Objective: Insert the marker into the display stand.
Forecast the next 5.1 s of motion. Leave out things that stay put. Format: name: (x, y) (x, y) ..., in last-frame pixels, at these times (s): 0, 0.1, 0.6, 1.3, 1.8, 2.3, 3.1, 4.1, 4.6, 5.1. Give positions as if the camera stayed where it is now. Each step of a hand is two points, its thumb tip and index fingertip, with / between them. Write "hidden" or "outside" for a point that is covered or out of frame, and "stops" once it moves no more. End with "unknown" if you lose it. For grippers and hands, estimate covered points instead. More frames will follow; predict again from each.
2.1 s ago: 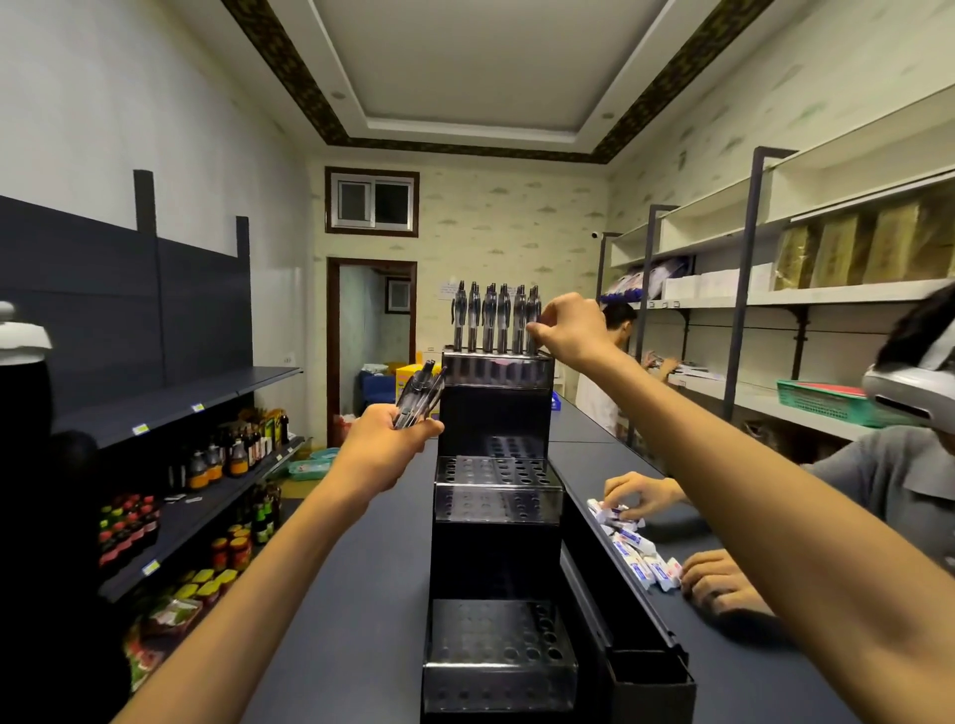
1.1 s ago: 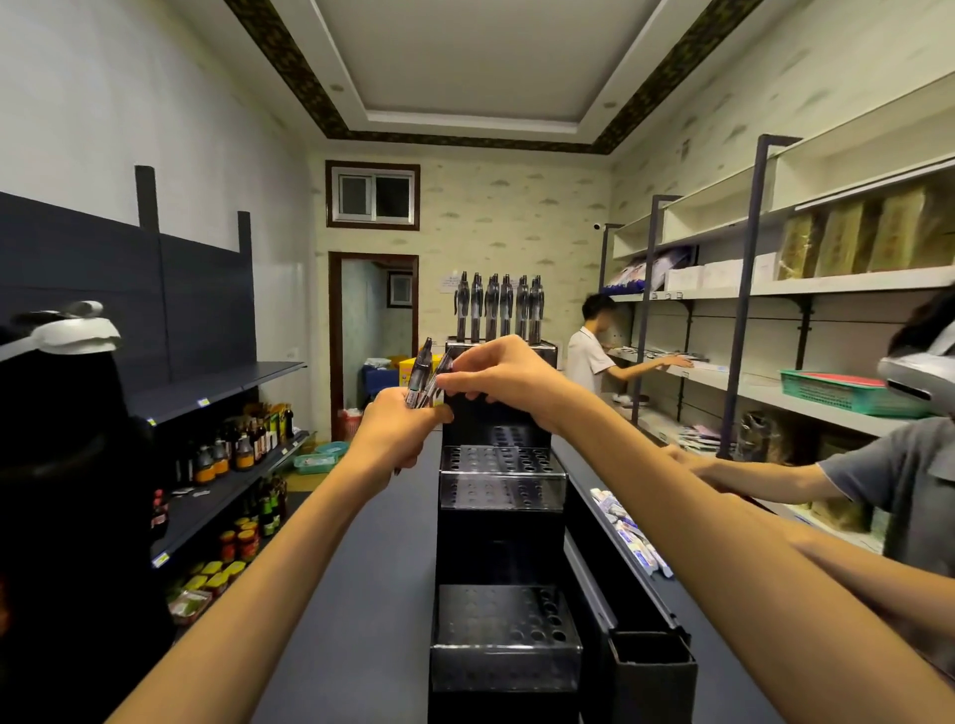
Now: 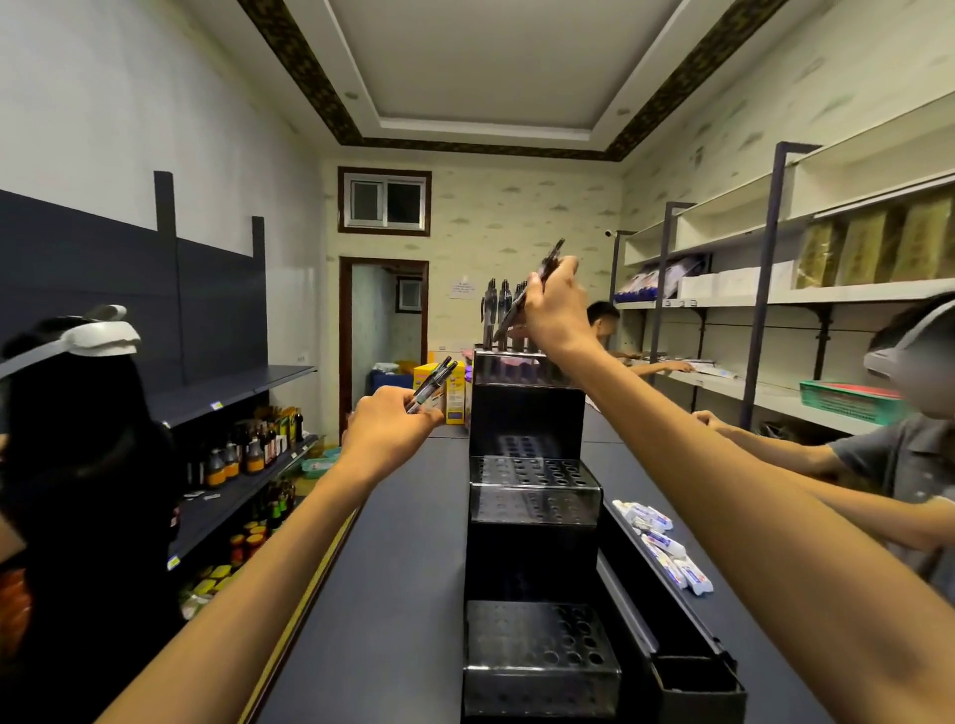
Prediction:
bunch of black markers: (431, 385) (429, 384) (429, 385) (440, 389) (449, 379) (460, 378) (443, 385) (441, 387) (447, 381) hidden
black marker: (530, 290) (522, 292) (493, 306) stops
black marker: hidden hidden hidden hidden (464, 373) (471, 378) (520, 296) (510, 305) (507, 313) (505, 314)
left hand: (441, 405)/(426, 430) (440, 404)/(423, 430) (435, 405)/(422, 430) (442, 413)/(429, 435) (457, 407)/(448, 420) (479, 416)/(457, 406) (446, 410)/(426, 427) (448, 410)/(435, 427) (455, 408)/(440, 405) (497, 422)/(482, 400)
right hand: (539, 272)/(547, 274) (527, 274)/(534, 276) (490, 306)/(503, 314) (490, 329)/(495, 337) (461, 388)/(464, 391) (469, 369)/(473, 383) (539, 274)/(541, 272) (513, 306)/(520, 320) (512, 320)/(514, 330) (480, 360)/(484, 371)

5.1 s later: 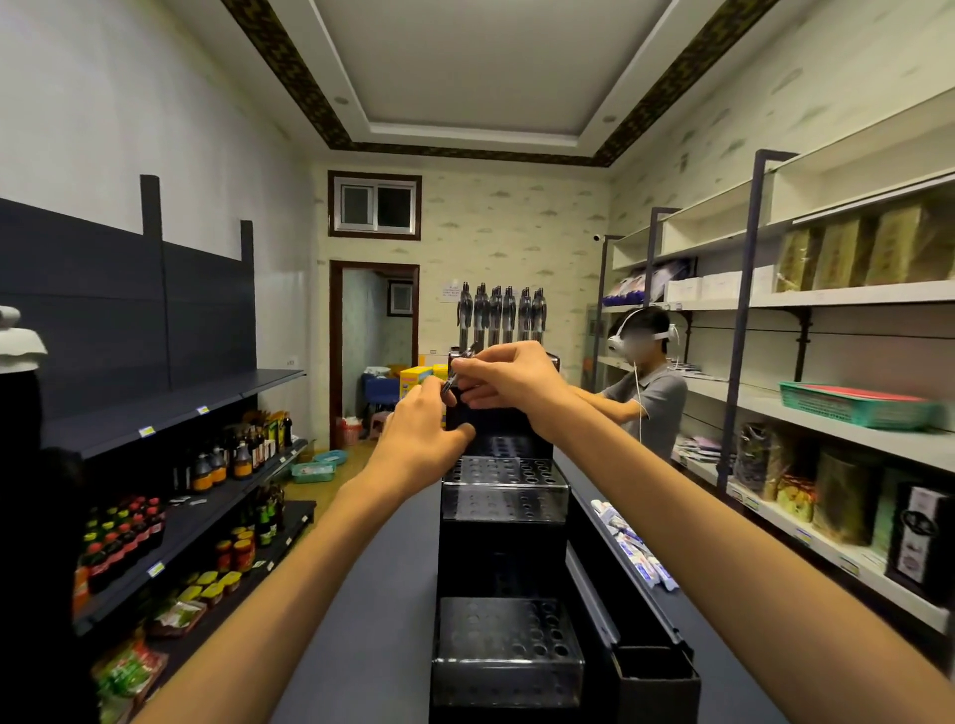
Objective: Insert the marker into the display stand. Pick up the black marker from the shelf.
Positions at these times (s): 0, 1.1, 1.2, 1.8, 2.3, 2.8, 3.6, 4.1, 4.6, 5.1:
black marker: (452, 384) (503, 300) (499, 299) (502, 320) (502, 320) (502, 320) hidden hidden hidden hidden
left hand: (469, 423)/(455, 402) (442, 436)/(435, 415) (439, 437)/(432, 416) (444, 439)/(438, 421) (464, 433)/(463, 415) (652, 473)/(660, 435) unknown
right hand: (452, 362)/(457, 373) (504, 283)/(509, 288) (499, 283)/(505, 297) (499, 323)/(506, 335) (517, 355)/(518, 356) (696, 444)/(696, 439) unknown

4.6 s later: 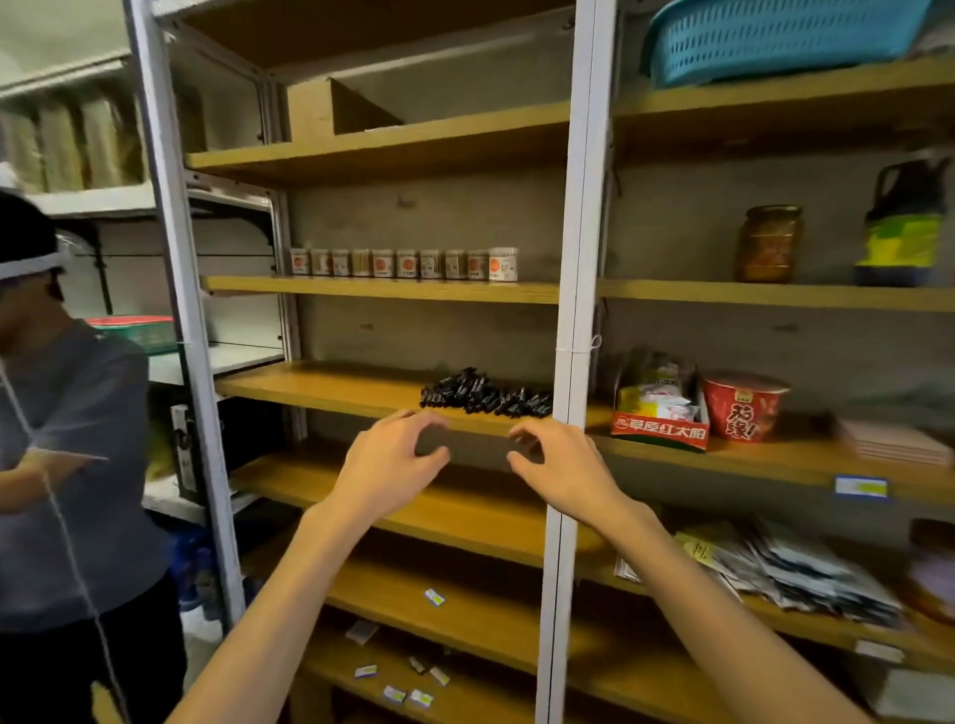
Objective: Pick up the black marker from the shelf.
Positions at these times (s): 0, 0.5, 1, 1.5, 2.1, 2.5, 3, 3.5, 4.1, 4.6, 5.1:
bunch of black markers: (443, 393) (443, 393) (443, 393) (444, 401) (434, 363) (450, 371) (420, 348) (405, 356) (420, 379) (410, 351) (410, 360)
left hand: (451, 446)/(451, 421) (458, 406)/(457, 393) (452, 373)/(448, 375) (454, 369)/(437, 381) (431, 375)/(429, 380) (460, 374)/(441, 383) (425, 363)/(429, 361) (421, 363)/(419, 364) (431, 388)/(415, 394) (418, 363)/(417, 360) (429, 360)/(423, 361)
right hand: (504, 454)/(504, 433) (494, 413)/(492, 402) (478, 388)/(477, 381) (479, 370)/(477, 369) (483, 375)/(482, 372) (482, 374)/(480, 372) (483, 378)/(481, 375) (476, 378)/(474, 374) (474, 376)/(471, 374) stops

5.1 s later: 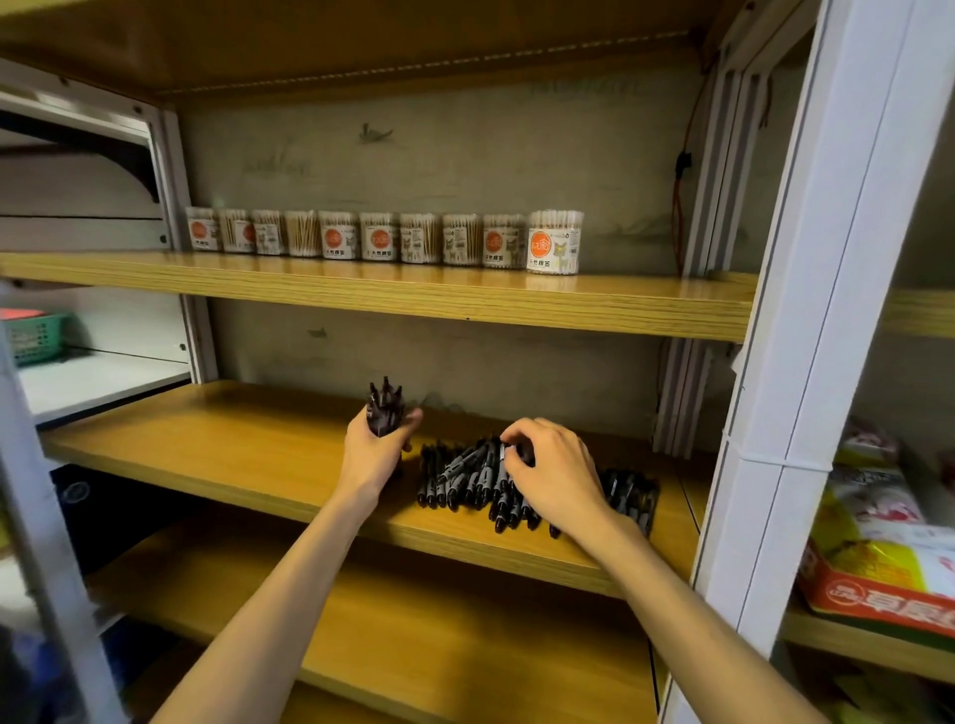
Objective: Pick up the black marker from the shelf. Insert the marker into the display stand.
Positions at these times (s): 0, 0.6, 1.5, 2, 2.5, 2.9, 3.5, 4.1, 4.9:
bunch of black markers: (385, 411) (382, 407) (251, 548) hidden hidden hidden hidden hidden hidden
left hand: (420, 414)/(409, 413) (407, 431)/(401, 444) (289, 615)/(246, 619) unknown
right hand: (507, 444)/(500, 436) (490, 449)/(485, 439) (374, 599)/(361, 575) unknown

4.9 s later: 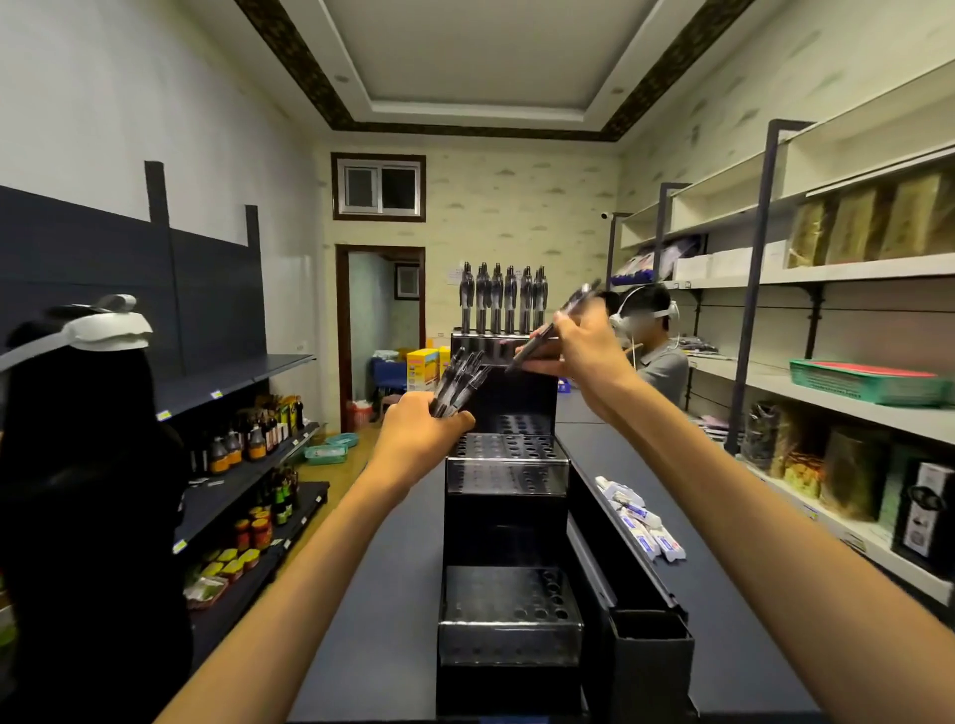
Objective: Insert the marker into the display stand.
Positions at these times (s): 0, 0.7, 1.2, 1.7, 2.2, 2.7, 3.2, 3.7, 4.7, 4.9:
bunch of black markers: (458, 384) (442, 371) (443, 380) (462, 369) (477, 363) (464, 373) (440, 358) (442, 377) (453, 377) (463, 376)
black marker: (554, 324) (524, 274) (526, 298) (528, 299) (528, 299) (528, 299) hidden hidden hidden hidden
black marker: hidden hidden hidden hidden (499, 360) (492, 372) (541, 299) (546, 276) (541, 300) (542, 300)
left hand: (468, 414)/(452, 428) (447, 396)/(440, 417) (450, 405)/(438, 422) (490, 391)/(475, 399) (516, 377)/(495, 396) (484, 355)/(498, 383) (464, 367)/(458, 389) (448, 401)/(434, 422) (467, 401)/(445, 419) (486, 398)/(462, 414)
right hand: (558, 317)/(560, 311) (527, 272)/(531, 266) (503, 315)/(515, 321) (477, 378)/(478, 382) (487, 363)/(492, 375) (496, 348)/(500, 357) (546, 286)/(554, 291) (544, 266)/(551, 266) (540, 320)/(542, 308) (495, 368)/(501, 373)

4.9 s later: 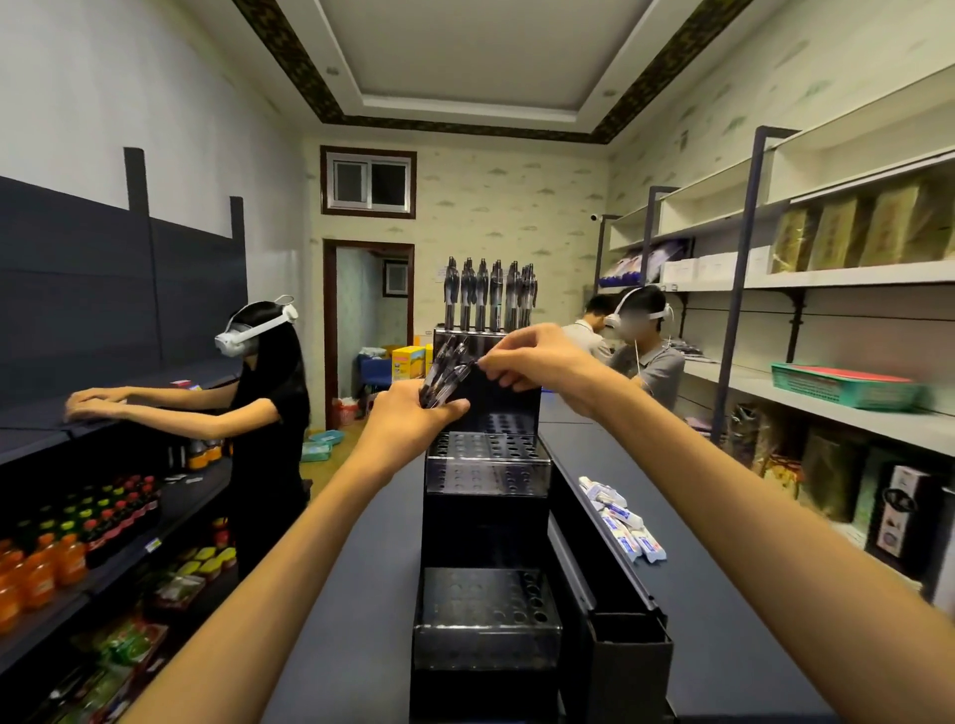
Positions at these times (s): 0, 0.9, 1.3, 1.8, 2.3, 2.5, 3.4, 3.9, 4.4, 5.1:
bunch of black markers: (445, 373) (439, 385) (425, 386) (424, 390) (432, 385) (422, 383) (411, 401) (394, 397) (399, 400) (418, 424)
black marker: (463, 372) (543, 295) (551, 273) (530, 299) stops
black marker: hidden hidden hidden hidden hidden hidden (472, 376) (454, 405) (454, 425) hidden
left hand: (468, 397)/(443, 412) (447, 419)/(431, 433) (427, 416)/(414, 432) (427, 421)/(414, 436) (437, 420)/(423, 431) (435, 416)/(420, 427) (426, 431)/(403, 444) (406, 434)/(384, 444) (409, 436)/(387, 448) (446, 433)/(433, 437)
right hand: (478, 366)/(484, 371) (558, 277)/(556, 276) (554, 254)/(559, 246) (521, 300)/(530, 314) (535, 320)/(546, 312) (491, 369)/(485, 367) (478, 368)/(475, 367) (451, 384)/(459, 381) (446, 422)/(455, 418) (449, 382)/(442, 396)

